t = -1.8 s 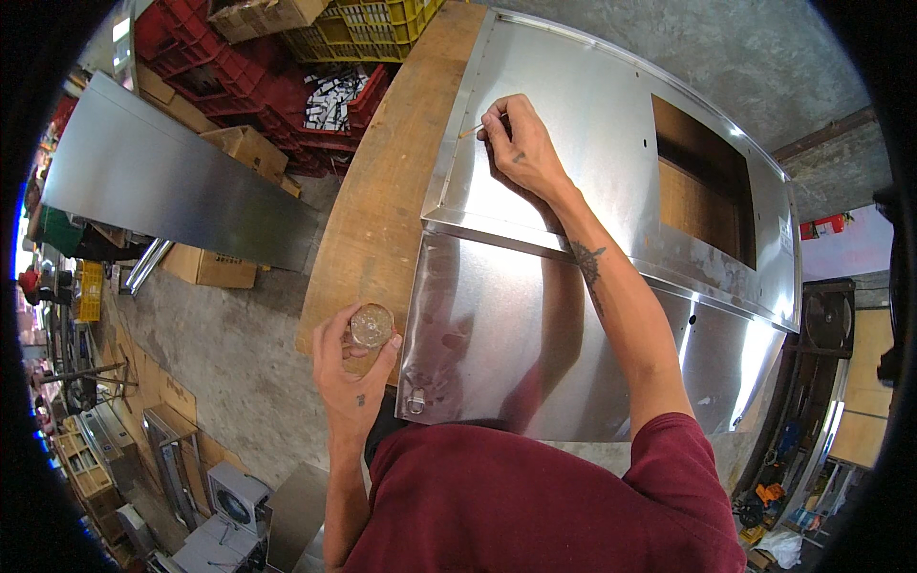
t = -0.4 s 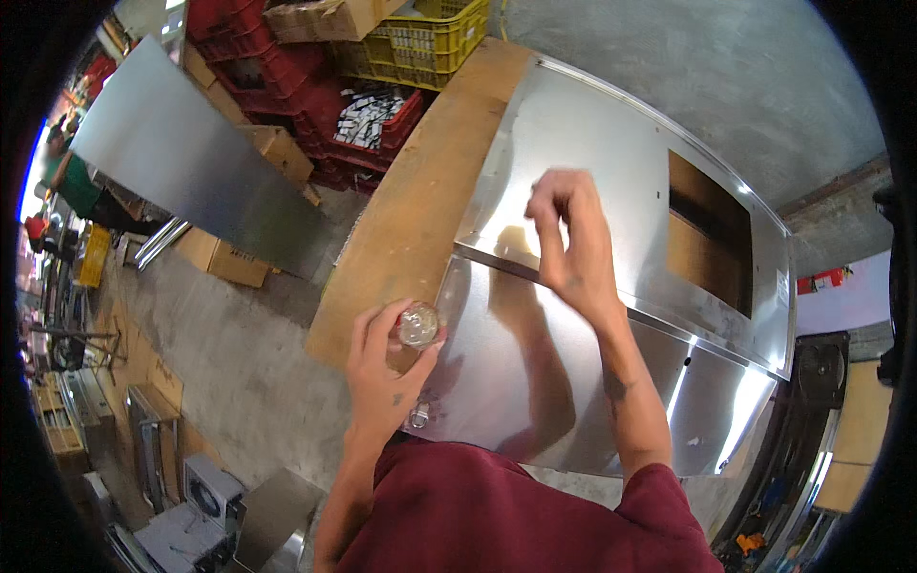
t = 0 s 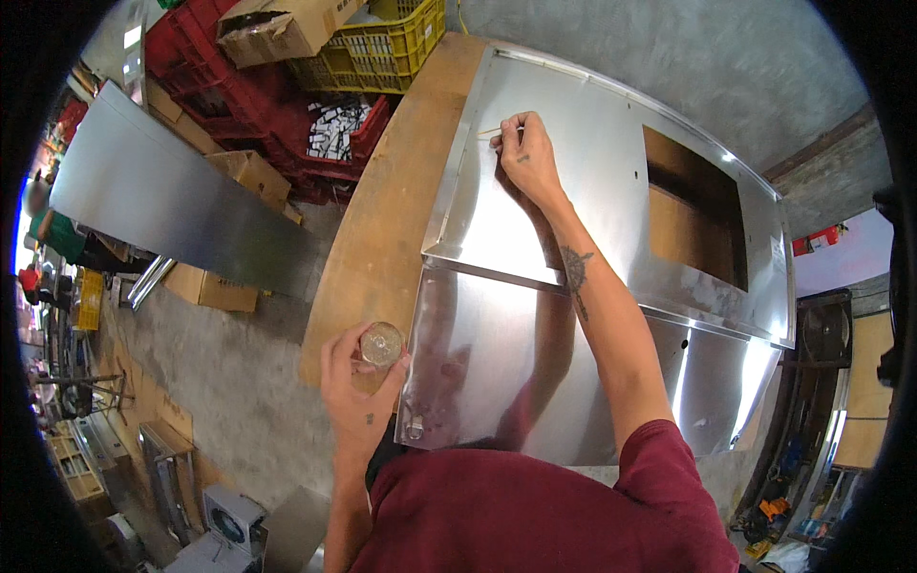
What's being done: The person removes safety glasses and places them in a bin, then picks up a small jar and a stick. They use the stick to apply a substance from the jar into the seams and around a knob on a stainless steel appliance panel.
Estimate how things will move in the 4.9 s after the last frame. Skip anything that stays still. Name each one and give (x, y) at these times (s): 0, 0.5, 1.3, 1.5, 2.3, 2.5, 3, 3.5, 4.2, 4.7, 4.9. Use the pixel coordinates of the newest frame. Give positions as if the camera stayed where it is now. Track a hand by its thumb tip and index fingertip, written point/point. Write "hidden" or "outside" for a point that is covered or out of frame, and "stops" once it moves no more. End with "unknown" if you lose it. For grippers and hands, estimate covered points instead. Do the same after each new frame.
small clear jar: (378, 350) (378, 348) (377, 351) (377, 350) (386, 344) (387, 346) (390, 348) (398, 351) (380, 353) (369, 358) (372, 359)
thin wooden stick: (491, 130) (483, 141) (482, 140) (481, 141) (461, 240) (431, 296) (397, 345) (399, 337) (516, 109) (491, 118) (487, 120)
right hand: (503, 120)/(508, 125) (492, 130)/(497, 132) (490, 131)/(495, 134) (489, 131)/(495, 131) (492, 241)/(491, 234) (454, 302)/(455, 283) (412, 349)/(413, 334) (411, 344)/(413, 329) (529, 103)/(528, 105) (501, 106)/(503, 112) (497, 109)/(501, 112)

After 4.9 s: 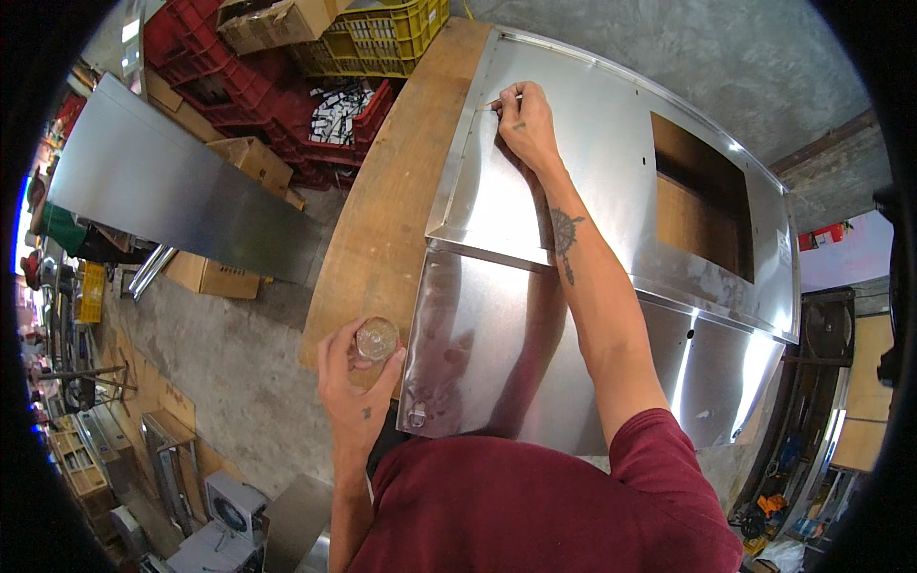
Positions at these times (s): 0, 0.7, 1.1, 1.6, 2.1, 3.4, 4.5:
thin wooden stick: (493, 103) (490, 103) (490, 103) (489, 103) (524, 97) hidden (497, 89)
right hand: (503, 92)/(507, 95) (500, 93)/(505, 95) (499, 93)/(506, 95) (499, 93)/(505, 95) (537, 90)/(538, 95) (511, 177)/(512, 174) (505, 78)/(512, 83)

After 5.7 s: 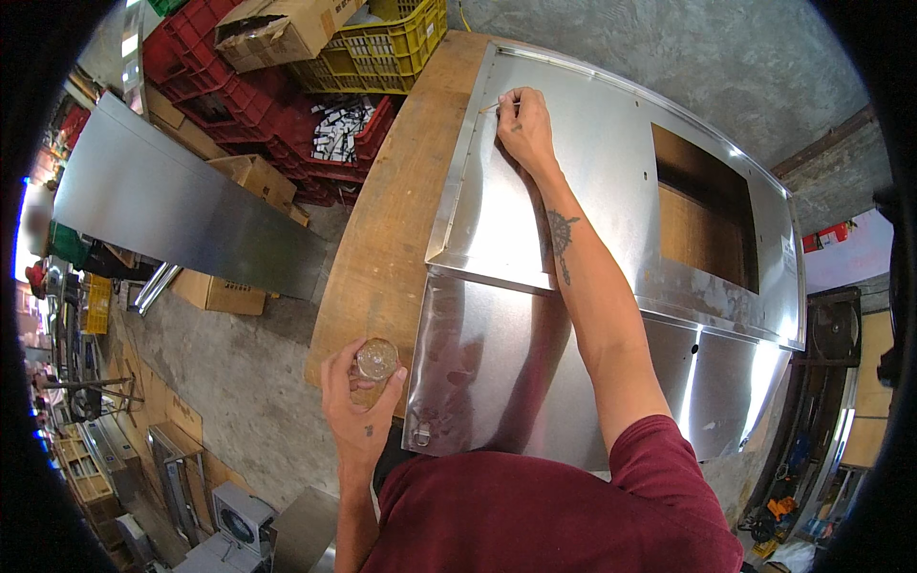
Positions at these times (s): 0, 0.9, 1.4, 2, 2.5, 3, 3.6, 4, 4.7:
small clear jar: (374, 364) (379, 352) (396, 347) (377, 353) (356, 359) (365, 357) stops
thin wooden stick: (493, 107) (498, 133) (399, 332) (477, 151) (509, 85) (498, 89) (496, 89) (497, 89) (506, 85)
left hand: (396, 374)/(361, 339) (402, 362)/(366, 328) (416, 361)/(380, 318) (399, 362)/(361, 328) (378, 370)/(342, 339) (386, 366)/(352, 334) stops
right hand: (500, 96)/(506, 99) (515, 128)/(516, 129) (414, 338)/(414, 320) (502, 137)/(506, 134) (517, 76)/(521, 80) (505, 79)/(512, 80) (503, 80)/(509, 81) (504, 80)/(511, 81) (512, 75)/(516, 80)

